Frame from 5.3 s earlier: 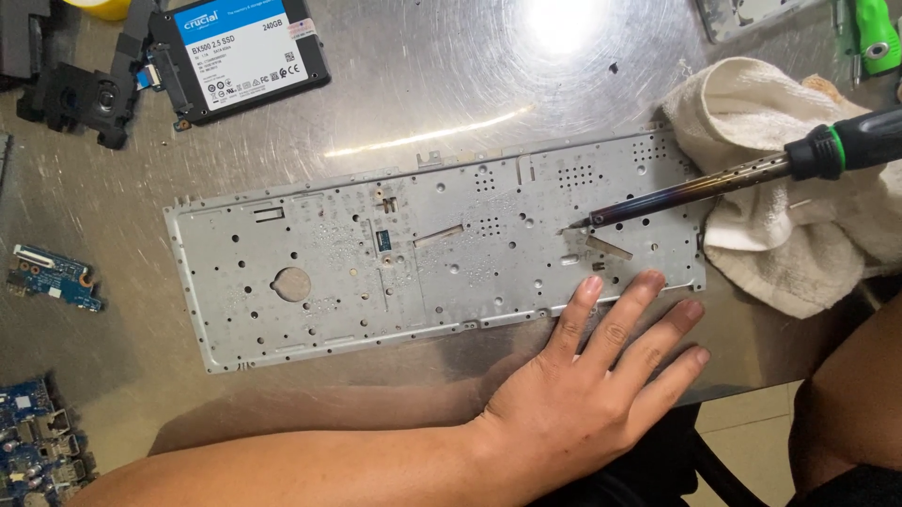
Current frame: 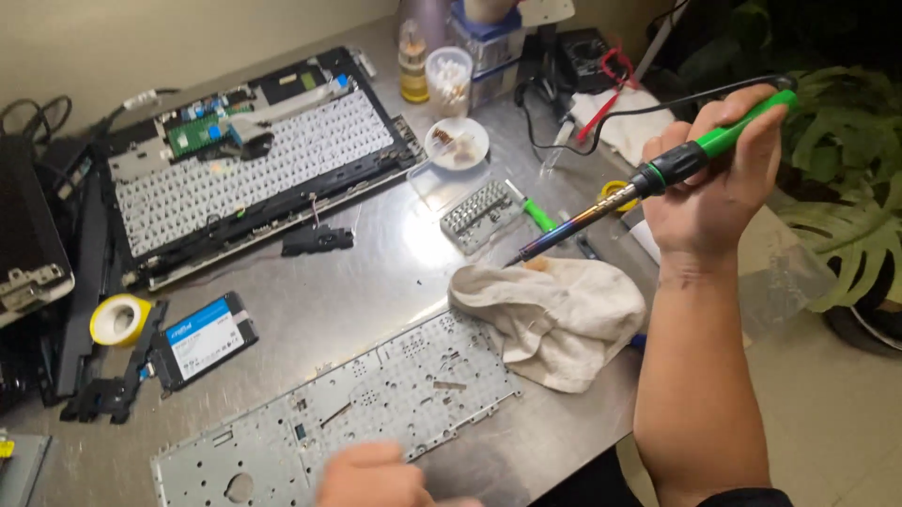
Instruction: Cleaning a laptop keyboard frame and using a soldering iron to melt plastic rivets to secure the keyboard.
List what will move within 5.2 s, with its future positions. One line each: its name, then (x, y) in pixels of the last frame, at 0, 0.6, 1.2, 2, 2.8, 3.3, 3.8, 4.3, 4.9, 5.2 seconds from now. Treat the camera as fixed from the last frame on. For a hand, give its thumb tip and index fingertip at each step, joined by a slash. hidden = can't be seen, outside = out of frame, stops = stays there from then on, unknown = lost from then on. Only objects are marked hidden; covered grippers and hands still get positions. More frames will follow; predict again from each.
green and black soldering iron: (654, 177) (692, 209) (682, 219) (600, 228) (546, 267) (554, 264) (524, 277) (513, 286) (511, 286) (519, 283)
small clear spray bottle: hidden hidden hidden (335, 317) (227, 392) (230, 397) (295, 402) (316, 373) (288, 368) (283, 393)
small clear bottle cap: hidden hidden hidden (331, 280) (243, 362) (247, 368) (312, 377) (327, 346) (340, 320) (340, 320)
right hand: (773, 112)/(718, 128) (802, 116)/(750, 137) (765, 128)/(722, 148) (668, 136)/(636, 158) (541, 220)/(564, 238) (548, 224)/(564, 235) (536, 210)/(540, 224) (513, 217)/(532, 241) (511, 224)/(532, 246) (533, 211)/(538, 227)

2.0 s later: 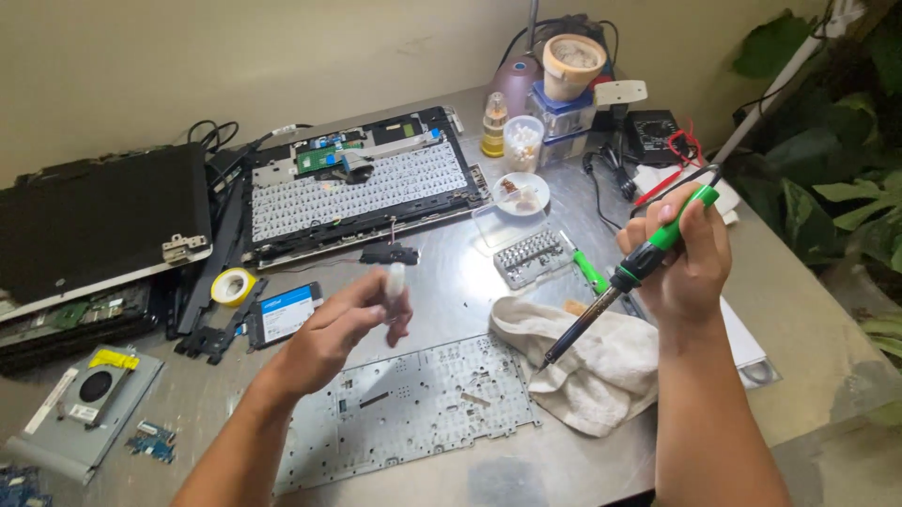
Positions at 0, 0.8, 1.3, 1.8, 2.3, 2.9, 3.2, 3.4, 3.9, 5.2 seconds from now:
green and black soldering iron: (630, 273) (583, 305) (593, 307) (558, 308) (547, 313) (544, 312) (552, 312) (550, 314) (550, 314) (544, 318)
small clear spray bottle: (395, 299) (306, 338) (306, 342) (350, 360) (368, 354) (348, 341) (343, 352) (340, 352) (359, 349) (407, 390)
small clear bottle cap: (397, 273) (319, 323) (321, 328) (365, 349) (382, 333) (397, 319) stops
left hand: (390, 307)/(411, 315) (292, 321)/(325, 341) (292, 331)/(329, 341) (343, 353)/(366, 358) (384, 347)/(377, 340) (374, 340)/(357, 330) (337, 330)/(363, 318) (334, 324)/(360, 314) (356, 335)/(384, 337) (410, 395)/(423, 374)
right hand: (699, 202)/(671, 218) (584, 262)/(604, 283) (592, 269)/(607, 282) (577, 249)/(580, 264) (554, 251)/(571, 277) (552, 256)/(569, 281) (573, 250)/(578, 266) (575, 252)/(574, 260) (573, 254)/(574, 260) (563, 272)/(585, 297)

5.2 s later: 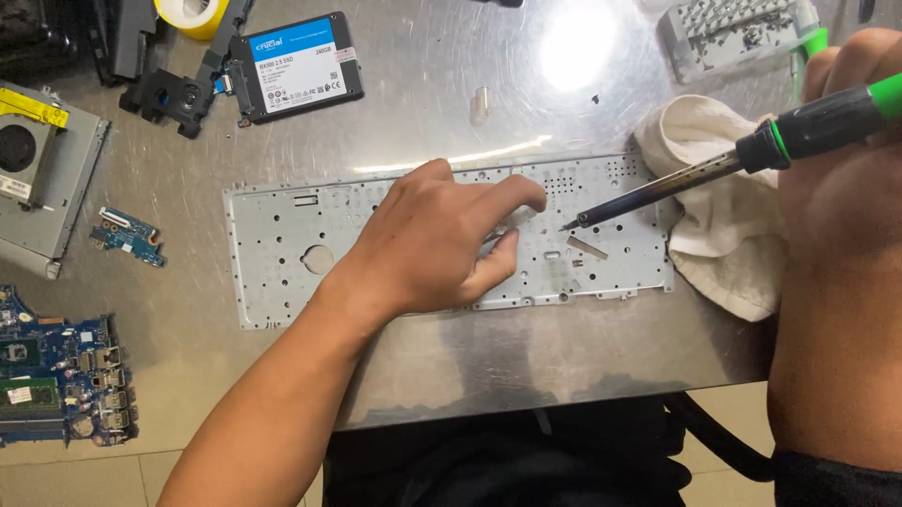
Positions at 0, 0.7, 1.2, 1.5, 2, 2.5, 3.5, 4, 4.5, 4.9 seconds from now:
green and black soldering iron: (761, 149) (748, 168) (764, 160) (774, 152) (757, 162) (729, 164) (721, 154) (725, 156) (720, 155) (717, 155)
small clear spray bottle: (505, 228) (515, 237) (522, 243) (526, 247) (518, 243) (511, 239) (513, 212) stops
left hand: (507, 236)/(533, 208) (508, 220)/(527, 219) (509, 218)/(527, 209) (515, 230)/(539, 221) (512, 226)/(535, 218) (514, 223)/(539, 202) (517, 220)/(535, 192) stops
right hand: (889, 63)/(879, 125) outside/(865, 143) outside/(884, 137) (882, 72)/(888, 125) outside/(876, 133) outside/(879, 93) (901, 44)/(860, 84) outside/(862, 84) (894, 42)/(861, 81) (893, 36)/(861, 87)

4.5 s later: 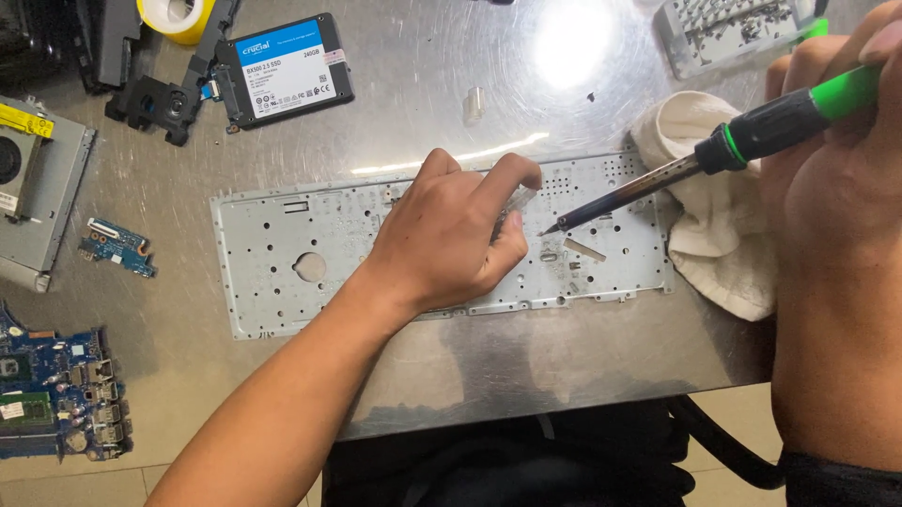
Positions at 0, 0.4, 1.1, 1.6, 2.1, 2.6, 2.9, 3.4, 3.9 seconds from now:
green and black soldering iron: (719, 152) (716, 152) (713, 142) (718, 164) (708, 237) (702, 230) (693, 194) (719, 170) (717, 142)
small clear spray bottle: (509, 213) (509, 214) (508, 212) (507, 206) (506, 201) stops
left hand: (514, 220)/(528, 188) (516, 222)/(529, 190) (514, 222)/(530, 189) (514, 214)/(527, 178) (513, 211)/(526, 173) stops
right hand: (898, 33)/(863, 74) (896, 26)/(864, 80) (898, 17)/(854, 64) outside/(869, 94) outside/(872, 223) outside/(872, 212) outside/(878, 162) outside/(884, 114) outside/(874, 65)

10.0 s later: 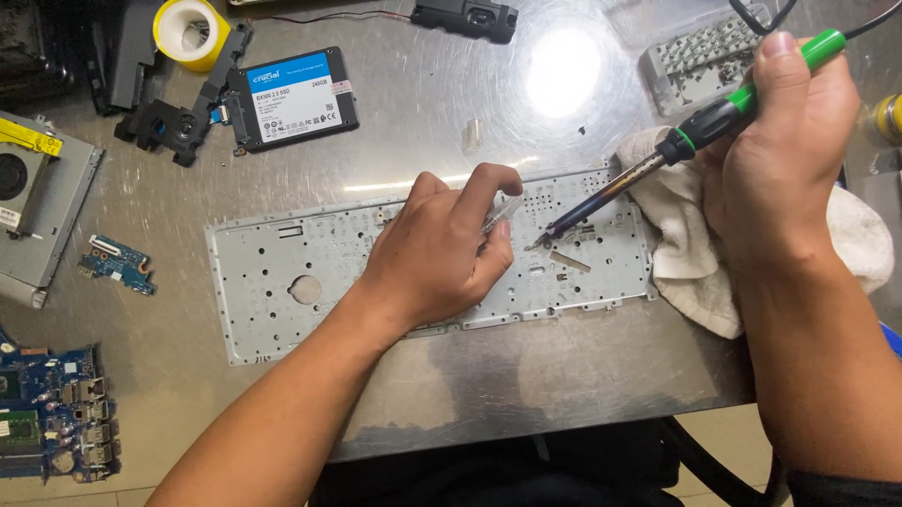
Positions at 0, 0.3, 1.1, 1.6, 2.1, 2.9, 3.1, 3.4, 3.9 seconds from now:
small clear spray bottle: (496, 218) (496, 218) (496, 242) (494, 238) (494, 241) (493, 237) (491, 235) (493, 222) (484, 206)
left hand: (504, 230)/(512, 195) (505, 230)/(513, 195) (503, 250)/(523, 226) (502, 244)/(522, 218) (498, 245)/(522, 225) (503, 240)/(523, 216) (500, 239)/(521, 218) (499, 232)/(522, 198) (483, 220)/(508, 177)
right hand: (780, 38)/(770, 64) (782, 38)/(775, 68) (790, 33)/(787, 55) (794, 33)/(792, 67) (789, 36)/(787, 71) (785, 37)/(783, 73) (786, 36)/(781, 66) (802, 31)/(798, 59) (780, 39)/(775, 68)

